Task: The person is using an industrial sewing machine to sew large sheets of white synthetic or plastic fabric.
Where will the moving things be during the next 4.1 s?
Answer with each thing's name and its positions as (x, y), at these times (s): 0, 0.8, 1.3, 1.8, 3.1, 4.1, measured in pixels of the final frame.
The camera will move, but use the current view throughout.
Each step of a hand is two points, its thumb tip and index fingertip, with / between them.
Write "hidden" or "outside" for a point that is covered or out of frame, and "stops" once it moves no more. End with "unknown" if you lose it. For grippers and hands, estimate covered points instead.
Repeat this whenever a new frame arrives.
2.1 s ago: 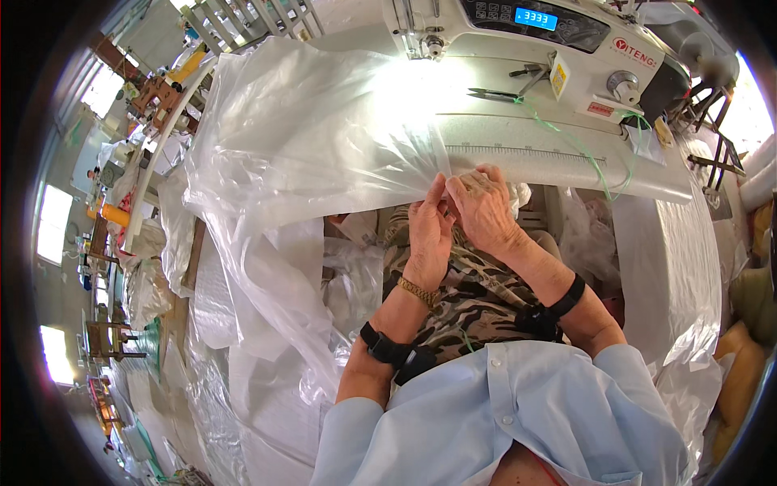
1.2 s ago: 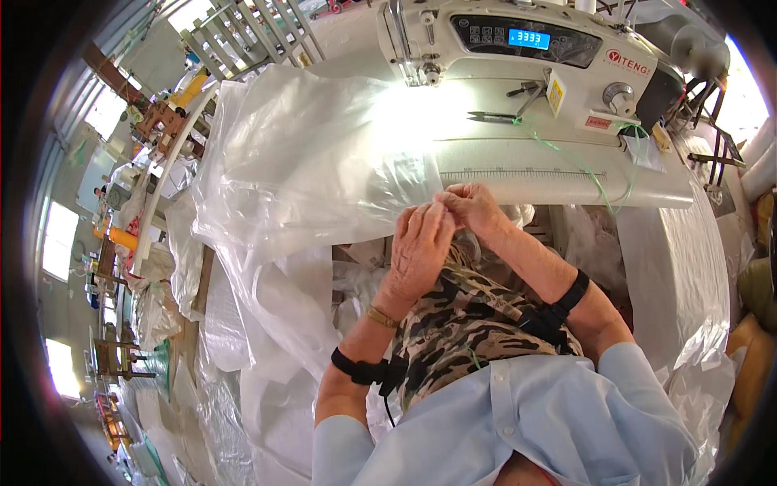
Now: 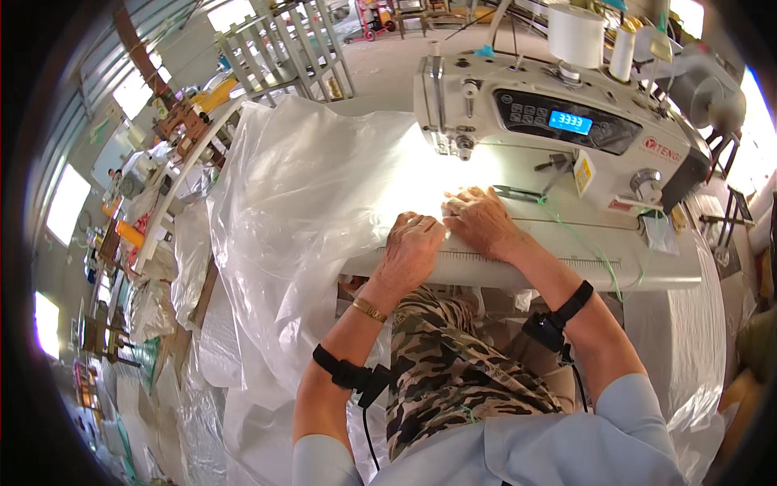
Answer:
translucent plastic sheet: (310, 200) (305, 210) (299, 219) (303, 204) (331, 237) (385, 276)
black thread snips: (518, 194) (518, 194) (509, 196) (477, 201) (536, 205) (536, 205)
left hand: (439, 235)/(439, 234) (423, 185)/(419, 180) (400, 172)/(403, 168) (387, 197)/(385, 200) (452, 254)/(462, 227) (275, 245)/(274, 253)
right hand: (448, 225)/(450, 214) (455, 218)/(452, 201) (507, 203)/(515, 188) (484, 206)/(488, 206) (409, 304)/(416, 258) (561, 301)/(552, 288)

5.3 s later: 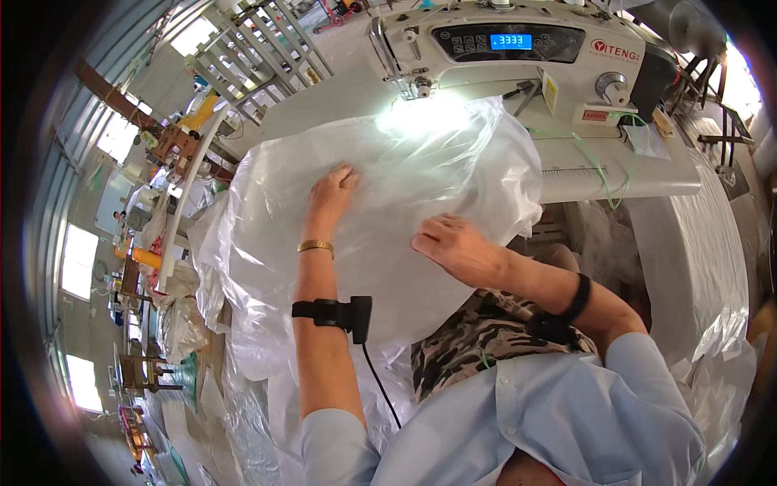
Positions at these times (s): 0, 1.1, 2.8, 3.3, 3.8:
translucent plastic sheet: (382, 225) (418, 220) (533, 225) stops
white woven plastic sheet: (690, 249) (690, 249) (698, 261) (726, 270) (699, 280)
right hand: (434, 253)/(424, 245) (521, 256)/(518, 244) (718, 326)/(714, 329) (722, 282)/(718, 276) (683, 353)/(679, 330)

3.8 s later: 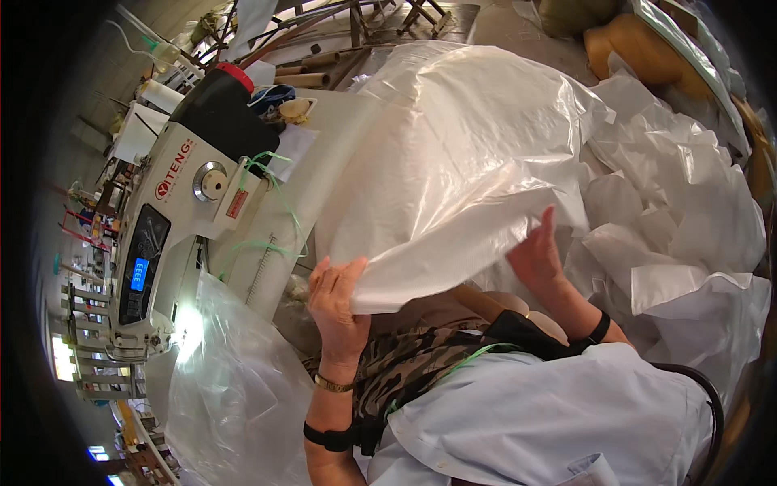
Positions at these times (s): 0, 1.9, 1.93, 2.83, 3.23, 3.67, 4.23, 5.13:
translucent plastic sheet: (237, 389) (237, 389) (237, 389) (162, 406) (174, 400) (177, 406) (162, 454) (163, 473)
white woven plastic sheet: (455, 170) (270, 450) (269, 440) (248, 451) (259, 453) (252, 458) (253, 471) (259, 472)
left hand: (373, 289)/(358, 259) outside outside (211, 339)/(192, 321) (219, 334)/(206, 322) (209, 339)/(208, 344) (199, 373)/(193, 381) (190, 392)/(193, 395)
right hand: (537, 214)/(510, 204) (296, 118)/(282, 115) (271, 135)/(259, 135) (244, 330)/(241, 320) (220, 290)/(216, 280) (212, 298)/(207, 291) (197, 361)/(196, 352) (193, 397)/(190, 382)

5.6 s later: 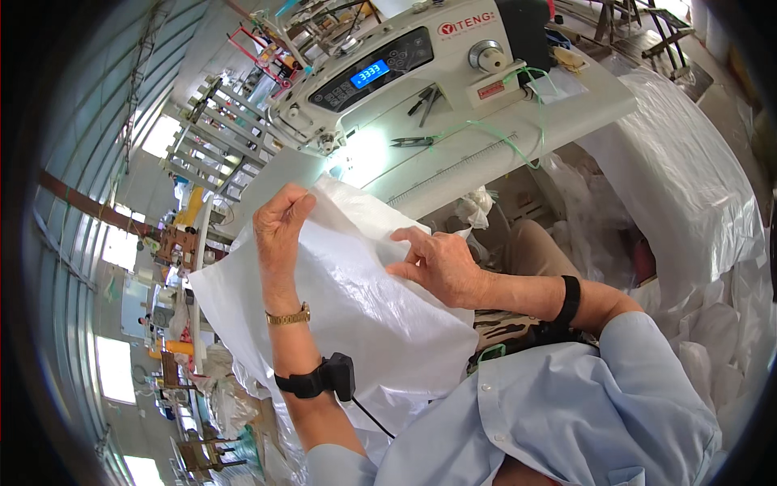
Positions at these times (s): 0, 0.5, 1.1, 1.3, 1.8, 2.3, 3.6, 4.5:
translucent plastic sheet: (261, 371) hidden hidden hidden hidden hidden hidden (229, 246)
white woven plastic sheet: (346, 298) (355, 305) (359, 309) (358, 310) (354, 301) (355, 316) (354, 295) (311, 313)
left hand: (313, 196)/(304, 210) (306, 196)/(302, 211) (312, 204)/(319, 199) (320, 206)/(325, 203) (289, 196)/(295, 190) (281, 208)/(290, 202) (315, 175)/(314, 179) (348, 187)/(342, 202)
right hand: (394, 268)/(402, 239) (387, 261)/(388, 248) (360, 256)/(364, 229) (355, 249)/(358, 235) (368, 247)/(368, 253) (356, 261)/(354, 271) (355, 214)/(370, 165) (366, 201)/(379, 198)

